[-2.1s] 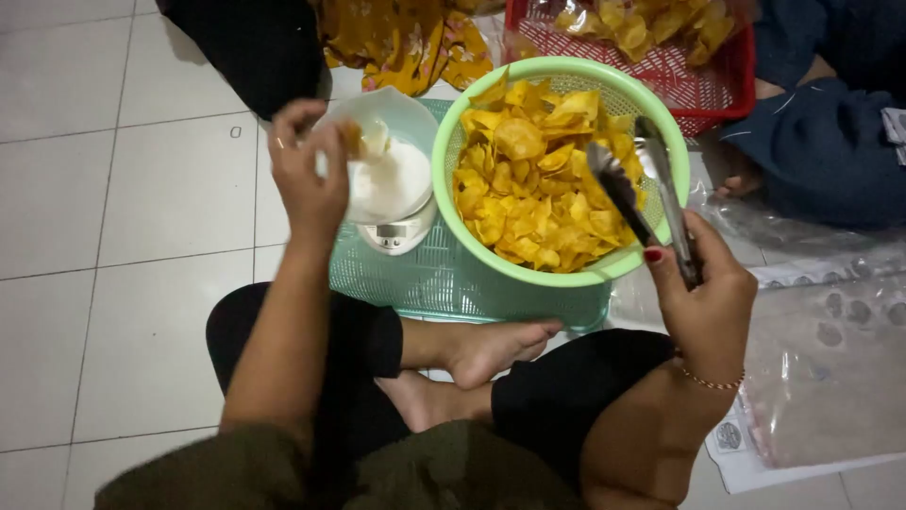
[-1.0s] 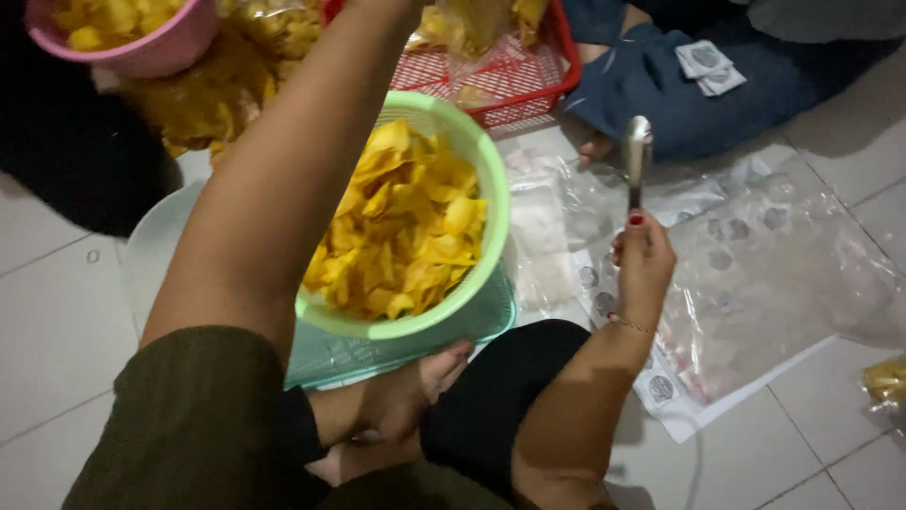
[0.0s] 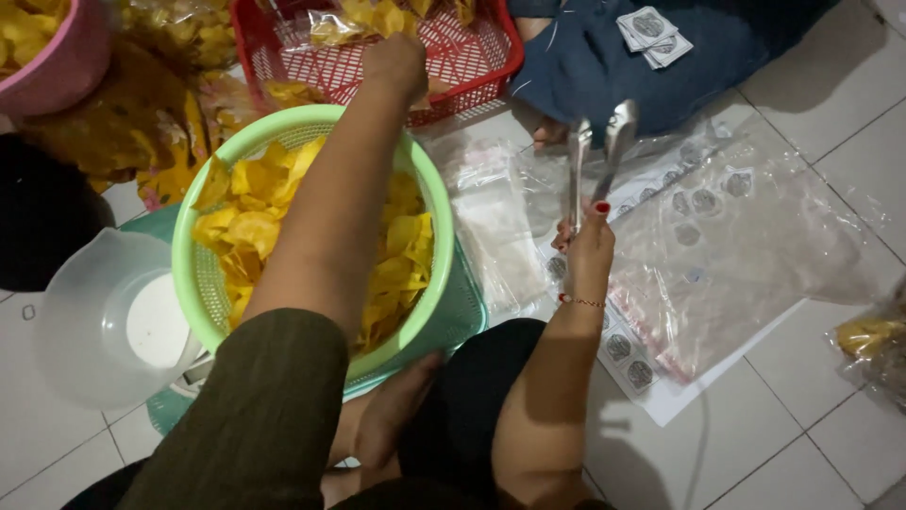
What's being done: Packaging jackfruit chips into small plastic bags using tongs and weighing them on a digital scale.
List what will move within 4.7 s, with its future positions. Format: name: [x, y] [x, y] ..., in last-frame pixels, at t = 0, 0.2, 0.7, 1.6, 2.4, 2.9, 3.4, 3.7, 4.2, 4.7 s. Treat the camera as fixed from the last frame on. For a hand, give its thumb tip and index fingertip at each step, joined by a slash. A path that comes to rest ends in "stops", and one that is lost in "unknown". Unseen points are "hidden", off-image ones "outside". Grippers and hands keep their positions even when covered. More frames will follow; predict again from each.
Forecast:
metal tongs: [595, 167] [584, 167] [544, 152] hidden hidden hidden hidden hidden [517, 178] [548, 180]
left hand: [409, 69]/[405, 60] [426, 72]/[425, 67] [391, 395]/[416, 384] [343, 461]/[359, 449] [345, 467]/[358, 449] [347, 473]/[361, 453] [334, 488]/[352, 472] [338, 485]/[357, 465] [333, 497]/[349, 484] [435, 433]/[445, 417]
right hand: [602, 203]/[577, 195] [553, 206]/[553, 201] [518, 182]/[534, 180] [489, 253]/[507, 253] [503, 246]/[517, 250] [516, 248]/[524, 252] [508, 238]/[522, 248] [512, 240]/[527, 246] [513, 229]/[518, 234] [522, 224]/[528, 234]

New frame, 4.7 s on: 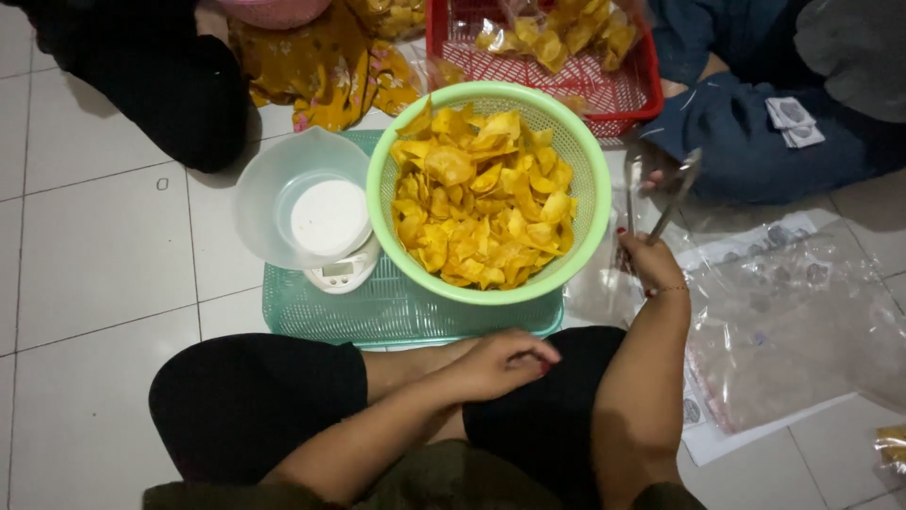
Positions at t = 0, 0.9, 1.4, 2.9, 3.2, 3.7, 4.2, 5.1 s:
metal tongs: [654, 205] [639, 208] [611, 214] [636, 217] [659, 249] [617, 280] [655, 247] [692, 189]
small clear plastic bag: [595, 280] [595, 280] [593, 276] [504, 284] [514, 271] [547, 268] [429, 245] [431, 227]
left hand: [542, 373]/[555, 361] [600, 250]/[602, 253] [571, 272]/[579, 261] [400, 292]/[434, 258] [486, 285]/[516, 247] [504, 278]/[551, 237] [301, 272]/[327, 262] [399, 327]/[409, 276]
right hand: [618, 237]/[618, 249] [611, 240]/[607, 245] [593, 249]/[603, 258] [607, 244]/[606, 237] [628, 262]/[614, 260] [564, 298]/[576, 294] [661, 259]/[639, 265] [636, 209]/[654, 202]

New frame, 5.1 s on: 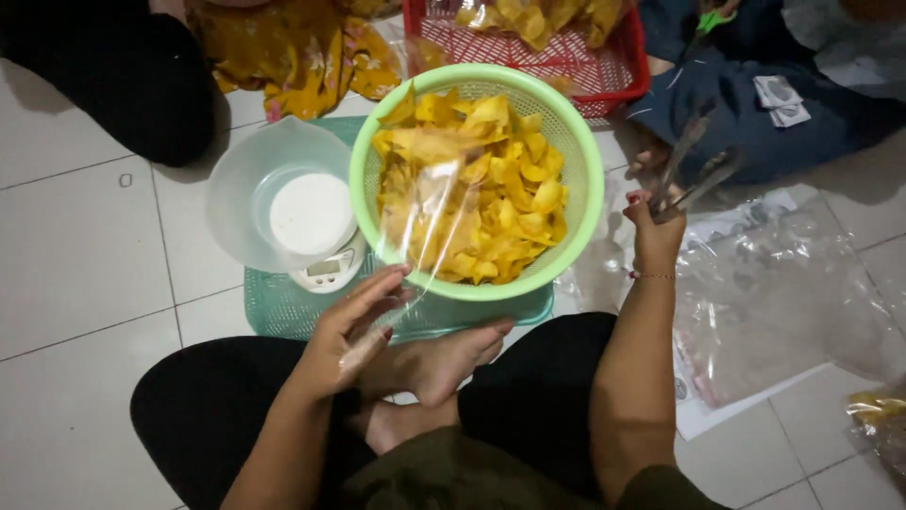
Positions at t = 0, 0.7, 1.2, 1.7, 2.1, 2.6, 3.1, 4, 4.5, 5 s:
metal tongs: [687, 173] [590, 194] [578, 223] [495, 269] [473, 284] [466, 282] [465, 288] [481, 290] [481, 284] [465, 289]
small clear plastic bag: [422, 220] [480, 269] [478, 287] [467, 339] [458, 354] stops
left hand: [394, 328]/[402, 274] [390, 323]/[435, 302] [407, 323]/[413, 310] [451, 313]/[453, 313] [460, 321]/[449, 326] [460, 324]/[465, 313] [463, 331]/[449, 335] [464, 333]/[444, 325] [462, 332]/[463, 332] [460, 323]/[440, 321]
right hand: [630, 194]/[648, 186] [598, 206]/[567, 209] [527, 271]/[532, 230] [492, 330]/[485, 275] [478, 315]/[467, 282] [483, 308]/[463, 276] [482, 317]/[465, 287] [489, 318]/[465, 303] [481, 312]/[468, 280] [482, 318]/[461, 287]

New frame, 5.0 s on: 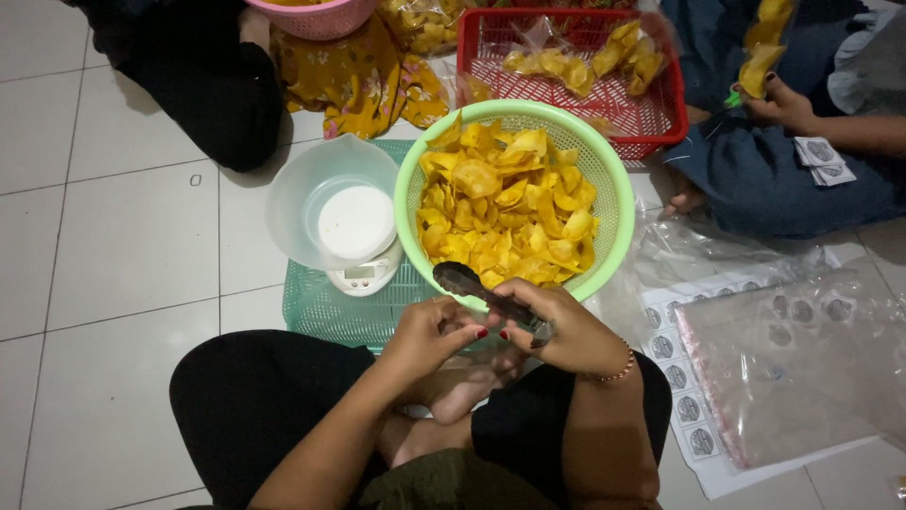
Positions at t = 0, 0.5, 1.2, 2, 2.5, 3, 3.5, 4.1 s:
metal tongs: [493, 300] [490, 304] [495, 316] [514, 321] [517, 317] [608, 303] [485, 335] [445, 338]
small clear plastic bag: [478, 361] [476, 362] [476, 363] [482, 358] [489, 357] [461, 292] [435, 276] [396, 255]
left hand: [483, 335]/[465, 332] [480, 335]/[464, 334] [495, 345]/[465, 338] [496, 351]/[481, 331] [472, 339]/[470, 332] [397, 279]/[396, 265] [405, 256]/[423, 236] [413, 285]/[411, 221]
right hand: [506, 329]/[489, 298] [503, 336]/[484, 305] [509, 346]/[491, 310] [528, 334]/[514, 313] [530, 332]/[516, 316] [567, 315]/[556, 302] [473, 305]/[471, 288] [448, 348]/[445, 315]

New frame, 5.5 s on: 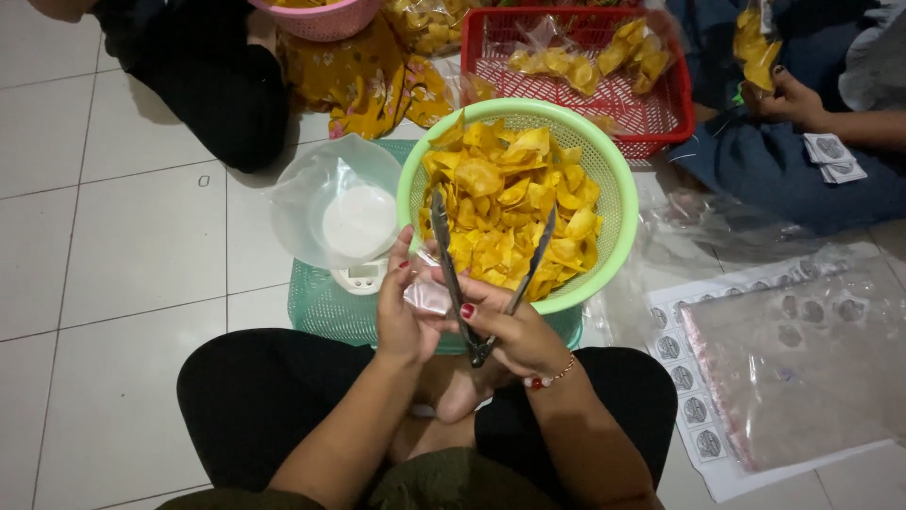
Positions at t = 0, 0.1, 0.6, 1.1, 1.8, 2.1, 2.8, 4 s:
metal tongs: [486, 283] [493, 283] [495, 282] [494, 285] [491, 285] [486, 287] [488, 288] [636, 230]
small clear plastic bag: [375, 241] [376, 248] [365, 253] [372, 256] [364, 259] [362, 257] [367, 259] [354, 264]
left hand: [407, 265]/[409, 229] [411, 267]/[410, 234] [393, 258]/[397, 225] [403, 260]/[407, 231] [389, 257]/[393, 232] [386, 260]/[390, 234] [389, 258]/[402, 235] [358, 255]/[370, 235]
right hand: [467, 309]/[439, 271] [469, 309]/[435, 268] [473, 307]/[440, 267] [474, 318]/[437, 277] [466, 322]/[438, 277] [462, 320]/[438, 279] [467, 324]/[435, 282] [629, 263]/[662, 234]

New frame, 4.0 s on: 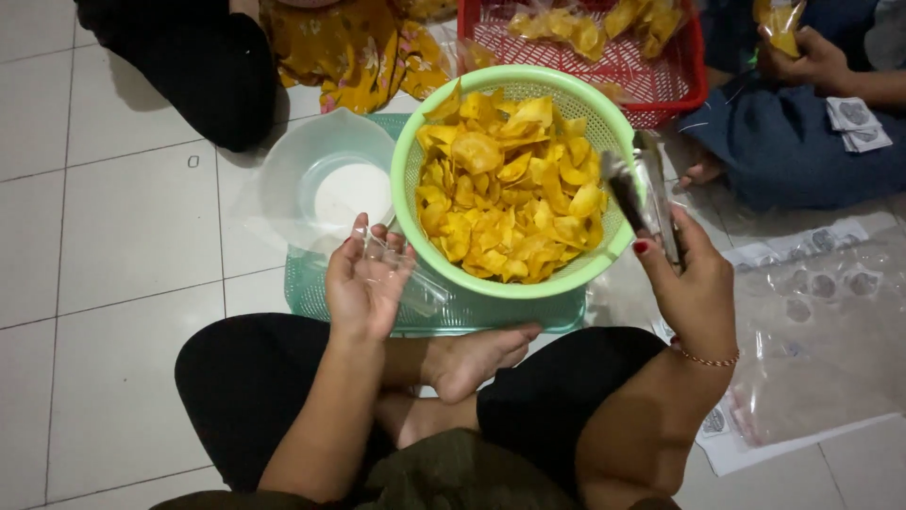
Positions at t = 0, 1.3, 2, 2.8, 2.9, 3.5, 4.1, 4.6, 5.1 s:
metal tongs: [644, 205] [567, 211] [576, 219] [586, 234] [590, 234] [539, 293] [506, 278] [564, 256] [555, 250]
small clear plastic bag: [347, 248] [341, 251] [344, 249] [347, 249] [349, 249] [370, 225] [386, 242] [351, 239] [350, 240]
single yellow jackfruit chip: hidden hidden [536, 196] [545, 208] [543, 202] [454, 266] [427, 254] [354, 237] [358, 240]
left hand: [350, 239]/[362, 217] [350, 238]/[362, 214] [352, 240]/[363, 217] [353, 240]/[366, 218] [355, 238]/[367, 215] [379, 215]/[387, 184] [405, 232]/[415, 203] [363, 227]/[374, 202] [368, 230]/[379, 206]
right hand: [637, 241]/[672, 209] [559, 233]/[588, 205] [577, 247]/[595, 223] [593, 258]/[603, 238] [595, 260]/[603, 237] [560, 318]/[558, 285] [527, 305]/[527, 276] [578, 289]/[588, 257] [567, 277]/[578, 253]

